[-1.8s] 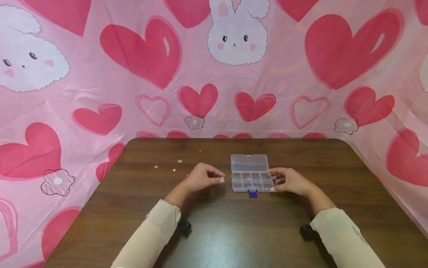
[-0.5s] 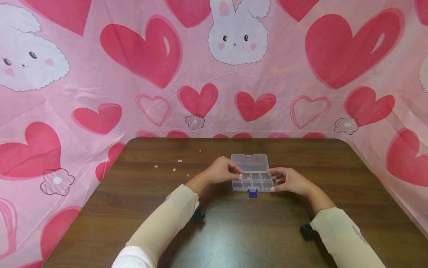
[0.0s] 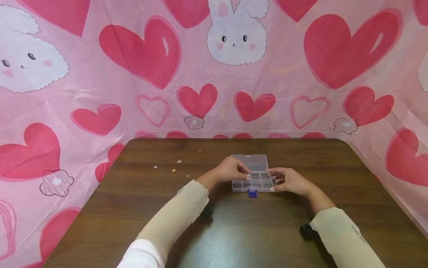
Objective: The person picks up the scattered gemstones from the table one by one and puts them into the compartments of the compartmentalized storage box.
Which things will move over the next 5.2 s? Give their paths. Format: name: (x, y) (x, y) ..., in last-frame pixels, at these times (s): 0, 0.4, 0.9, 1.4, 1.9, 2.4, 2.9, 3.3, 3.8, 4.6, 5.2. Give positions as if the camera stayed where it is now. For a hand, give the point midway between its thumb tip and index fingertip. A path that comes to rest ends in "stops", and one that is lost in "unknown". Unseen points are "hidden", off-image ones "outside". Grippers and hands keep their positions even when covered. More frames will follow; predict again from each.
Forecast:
left hand: (250, 178) (255, 177) (256, 178) (256, 178) (254, 177) (250, 173) (245, 175) (240, 175) (233, 175) (222, 176) (214, 177)

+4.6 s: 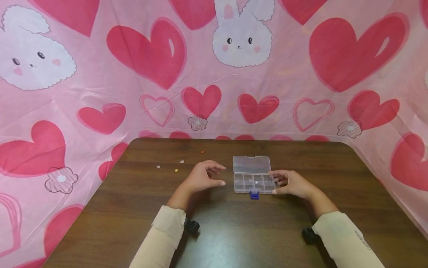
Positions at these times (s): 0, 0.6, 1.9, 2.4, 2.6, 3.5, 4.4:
small pale gemstone: (190, 176) (190, 176) (190, 176) (190, 176) (190, 175) (192, 174) (201, 173)
left hand: (225, 177) (217, 178) (192, 177) (190, 177) (190, 178) (191, 176) (201, 175)

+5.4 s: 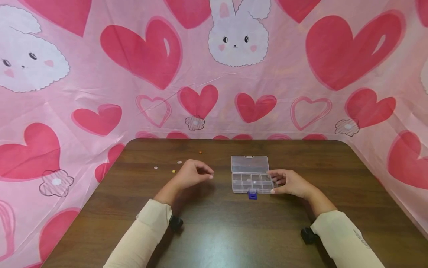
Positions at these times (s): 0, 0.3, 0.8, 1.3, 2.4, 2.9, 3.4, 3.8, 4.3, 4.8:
small pale gemstone: (213, 175) (218, 175) (226, 176) (231, 174) (246, 178) (254, 179) (260, 180) (263, 178) stops
left hand: (213, 177) (218, 177) (225, 177) (231, 175) (247, 181) (255, 182) (262, 184) (264, 181) stops

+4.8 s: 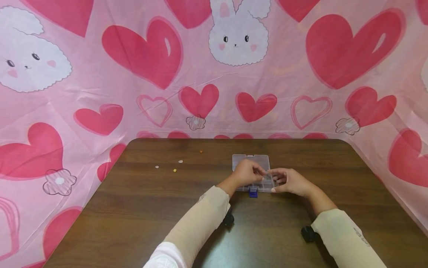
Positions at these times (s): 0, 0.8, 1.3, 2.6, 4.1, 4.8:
left hand: (266, 178) (259, 175) (252, 174) (231, 173) (203, 159) (202, 156)

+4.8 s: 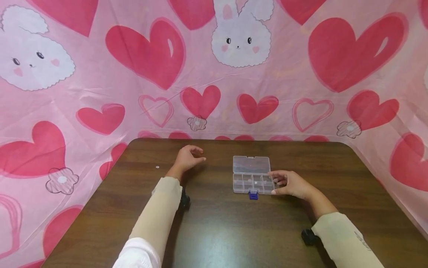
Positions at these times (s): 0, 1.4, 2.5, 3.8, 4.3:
orange gemstone: (201, 153) (203, 156) (207, 159) (208, 164) (210, 166)
left hand: (203, 157) (203, 157) (207, 160) (208, 166) (210, 168)

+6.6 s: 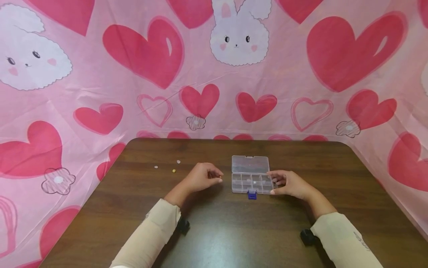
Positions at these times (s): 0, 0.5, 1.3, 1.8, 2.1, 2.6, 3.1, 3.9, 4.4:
orange gemstone: (221, 177) (228, 179) (237, 184) stops
left hand: (221, 180) (229, 182) (238, 187) (234, 185) (231, 183) (226, 181) (217, 178) (204, 178) (194, 177)

